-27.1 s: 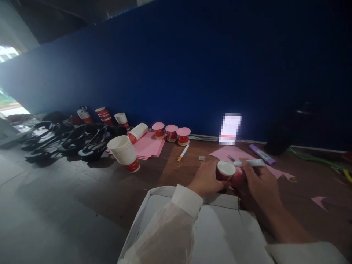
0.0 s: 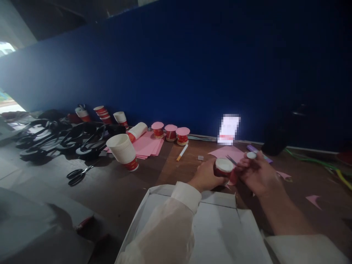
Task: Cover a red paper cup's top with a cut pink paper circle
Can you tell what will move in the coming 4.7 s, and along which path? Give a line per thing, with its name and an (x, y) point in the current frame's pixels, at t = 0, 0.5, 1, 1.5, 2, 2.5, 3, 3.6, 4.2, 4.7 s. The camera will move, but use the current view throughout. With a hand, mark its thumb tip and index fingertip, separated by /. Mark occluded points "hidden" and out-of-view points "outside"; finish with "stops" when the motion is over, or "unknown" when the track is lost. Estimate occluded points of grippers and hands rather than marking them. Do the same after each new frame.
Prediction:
white glue pen: (249, 158) (252, 160) (251, 161) (254, 158) (244, 160) (239, 163) (244, 161) (277, 152) (269, 164) (269, 164)
small clear glue cap: (201, 158) (201, 158) (201, 157) (205, 150) hidden hidden hidden hidden hidden hidden
right hand: (255, 145)/(248, 156) (259, 149)/(252, 158) (258, 151)/(252, 160) (254, 154)/(248, 156) (237, 160)/(236, 153) (233, 163)/(231, 156) (239, 159)/(235, 165) (268, 149)/(269, 158) unknown

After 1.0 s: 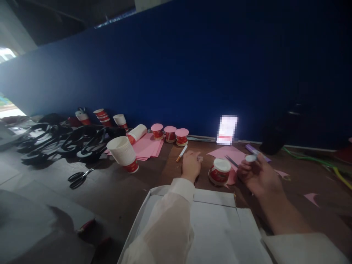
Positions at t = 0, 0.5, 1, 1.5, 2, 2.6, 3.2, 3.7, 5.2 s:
short red paper cup with white top: (221, 171) (221, 171) (221, 171) (221, 171) (221, 171) (221, 171) (221, 169) (221, 168) (192, 145)
white glue pen: (249, 160) (252, 157) (242, 160) (237, 163) (241, 160) (274, 151) (267, 163) (267, 163) hidden
small clear glue cap: (200, 158) (203, 150) hidden hidden hidden hidden hidden hidden hidden
pink paper circle: (232, 177) (232, 177) (232, 177) (232, 177) (232, 177) (232, 177) (232, 177) (232, 176) (247, 155)
left hand: (200, 158)/(201, 153) (205, 152)/(205, 148) (220, 159)/(220, 154) (220, 159)/(220, 155) (226, 163)/(227, 158) (224, 158)/(214, 143) unknown
right hand: (255, 150)/(250, 159) (251, 153)/(246, 155) (234, 159)/(234, 152) (231, 163)/(229, 156) (236, 159)/(232, 164) (264, 148)/(266, 157) unknown

